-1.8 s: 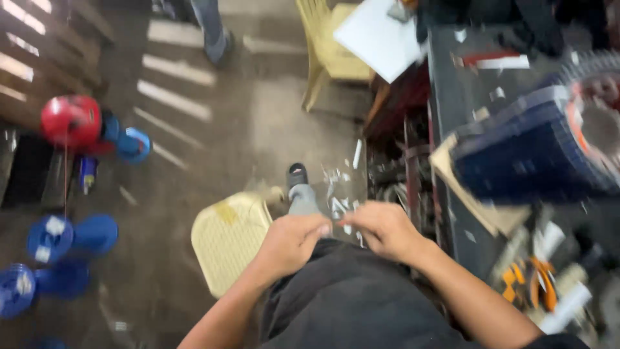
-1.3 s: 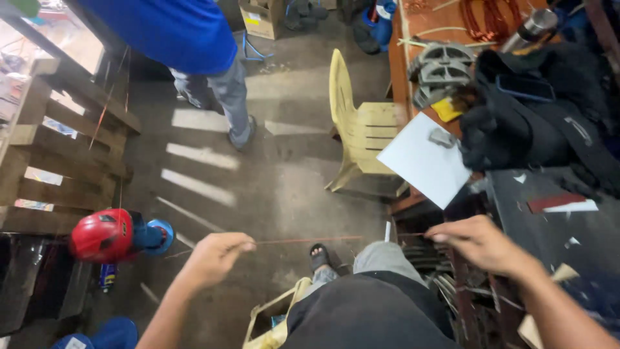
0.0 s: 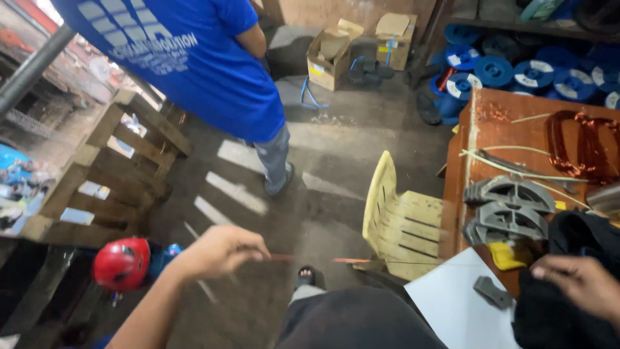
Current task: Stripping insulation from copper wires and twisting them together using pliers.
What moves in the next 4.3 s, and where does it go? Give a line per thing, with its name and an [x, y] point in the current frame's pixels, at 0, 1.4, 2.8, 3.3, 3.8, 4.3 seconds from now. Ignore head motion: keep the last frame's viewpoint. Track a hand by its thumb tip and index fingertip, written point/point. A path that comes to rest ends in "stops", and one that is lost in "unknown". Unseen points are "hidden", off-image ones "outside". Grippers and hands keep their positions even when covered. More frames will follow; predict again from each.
thin copper wire: [387, 261] [403, 234] [383, 230] [378, 235] [378, 247] [383, 248]
left hand: [259, 258]/[264, 261] [377, 220]/[382, 218] [379, 237]/[382, 233] [370, 255]/[374, 253] [372, 262]/[372, 256] [371, 261]/[373, 256]
right hand: [536, 274]/[529, 277] [395, 239]/[395, 232] [372, 260]/[373, 250] [369, 262]/[372, 254] [365, 274]/[370, 256] [364, 269]/[370, 256]

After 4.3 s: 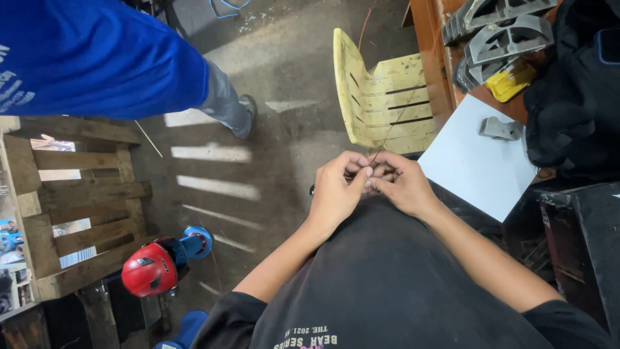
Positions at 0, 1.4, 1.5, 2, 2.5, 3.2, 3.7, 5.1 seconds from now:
thin copper wire: [378, 150] [406, 134] [399, 145] [381, 159] [390, 162] [396, 141] [399, 150] [425, 138]
left hand: [371, 173]/[370, 166] [396, 186]/[400, 175] [396, 192]/[400, 182] [382, 188]/[390, 183] [385, 186]/[387, 180] [370, 160]/[371, 168] [377, 172]/[379, 183] [379, 151]/[386, 133]
right hand: [367, 180]/[367, 163] [389, 155]/[390, 158] [386, 162]/[388, 163] [376, 167]/[370, 161] [384, 168]/[379, 169] [378, 150]/[376, 152] [410, 134]/[412, 146] [473, 125]/[470, 131]

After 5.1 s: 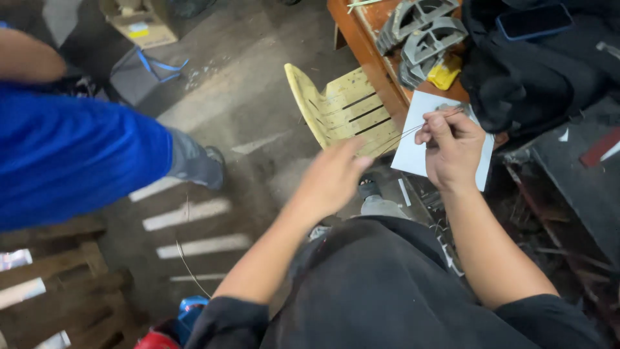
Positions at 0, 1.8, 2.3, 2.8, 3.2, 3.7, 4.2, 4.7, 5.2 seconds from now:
thin copper wire: [399, 137] [524, 239] [492, 241] [409, 258] [431, 262] [472, 269] [476, 274] [465, 270] [471, 268]
orange and black long-nose pliers: hidden hidden outside [500, 221] [490, 238] [516, 268] [515, 265] [510, 261] [498, 259]
left hand: [365, 159]/[364, 142] [484, 237]/[485, 239] [441, 234]/[443, 240] [441, 269]/[440, 244] [464, 261]/[466, 266] [495, 267]/[501, 273] [510, 275]/[516, 282] [499, 269]/[501, 278] [497, 267]/[500, 275]

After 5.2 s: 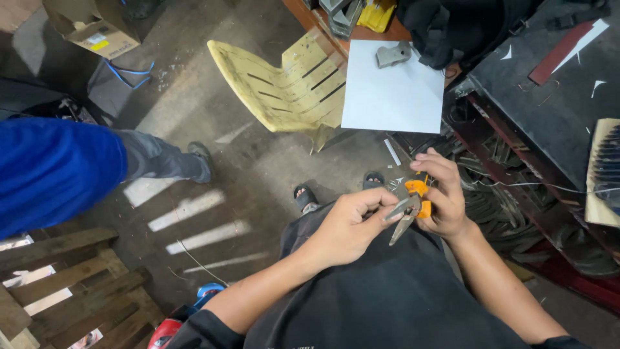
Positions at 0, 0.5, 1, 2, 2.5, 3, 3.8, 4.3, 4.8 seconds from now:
thin copper wire: [373, 213] [374, 220] [378, 225] [385, 227] [393, 230] [390, 226] [389, 222] [389, 224] [398, 196]
orange and black long-nose pliers: [415, 199] [418, 208] [422, 207] [429, 208] [433, 212] [431, 206] [427, 203] [426, 207] [450, 174]
left hand: [398, 208]/[402, 215] [398, 215]/[404, 226] [402, 223]/[408, 231] [409, 221]/[415, 229] [411, 226]/[414, 235] [408, 222]/[412, 231] [408, 219]/[414, 227] [406, 221]/[412, 230] [391, 196]/[401, 200]
right hand: [403, 208]/[413, 193] [405, 213]/[419, 202] [411, 204]/[407, 189] [415, 202]/[425, 196] [415, 193]/[422, 196] [418, 186]/[430, 193] [413, 185]/[424, 187] [409, 194]/[423, 196] [419, 196]/[409, 186]

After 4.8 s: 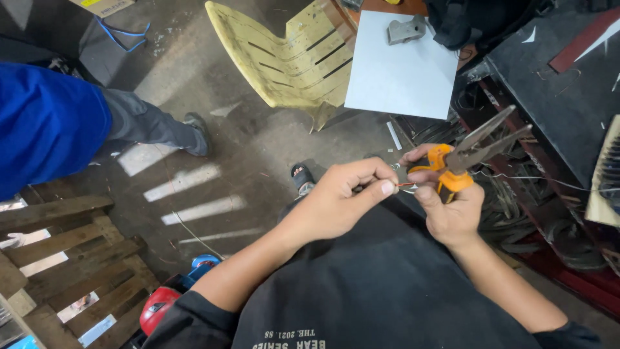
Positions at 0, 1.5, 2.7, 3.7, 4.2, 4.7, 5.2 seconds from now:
thin copper wire: [399, 185] [382, 198] [384, 201] [353, 168] [341, 169] [355, 147] [355, 142]
orange and black long-nose pliers: [455, 165] [430, 174] [424, 173] [416, 191] [408, 188] [411, 169] [404, 167]
left hand: [392, 185]/[402, 190] [400, 203]/[404, 200] [404, 204]/[405, 200] [376, 166]/[376, 167] [355, 156]/[351, 165] [354, 142]/[362, 143] [354, 136]/[361, 143]
right hand: [421, 186]/[411, 175] [432, 174]/[437, 165] [411, 168]/[428, 163] [414, 208]/[416, 208] [407, 203]/[416, 208] [414, 184]/[414, 187] [399, 181]/[405, 183]

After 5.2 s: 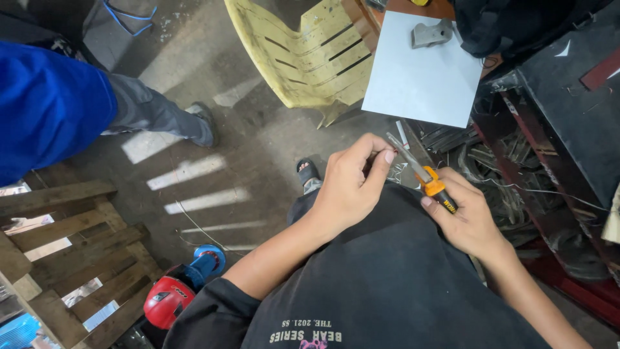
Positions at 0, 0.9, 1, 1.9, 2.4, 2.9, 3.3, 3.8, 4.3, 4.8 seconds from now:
thin copper wire: [386, 158] [397, 202] [402, 209] [374, 231] [370, 238] [341, 230] [290, 220] [314, 215] [379, 178] [384, 176]
orange and black long-nose pliers: [428, 180] [436, 173] [438, 173] [438, 185] [437, 190] [438, 187] [441, 204] [445, 201] stops
left hand: [385, 152]/[392, 159] [408, 195]/[422, 206] [414, 205]/[429, 218] [430, 225]/[449, 227] [428, 231]/[449, 231] [411, 218]/[431, 214] [398, 207]/[403, 192] [401, 187]/[403, 184] [387, 175]/[401, 178] [392, 170]/[403, 175]
right hand: [422, 195]/[428, 197] [420, 173]/[430, 168] [418, 168]/[428, 163] [414, 181]/[417, 175] [414, 183]/[420, 182] [419, 198]/[413, 183] [432, 223]/[432, 217] [439, 218]/[447, 217] [440, 214]/[446, 212] [440, 212]/[448, 215]

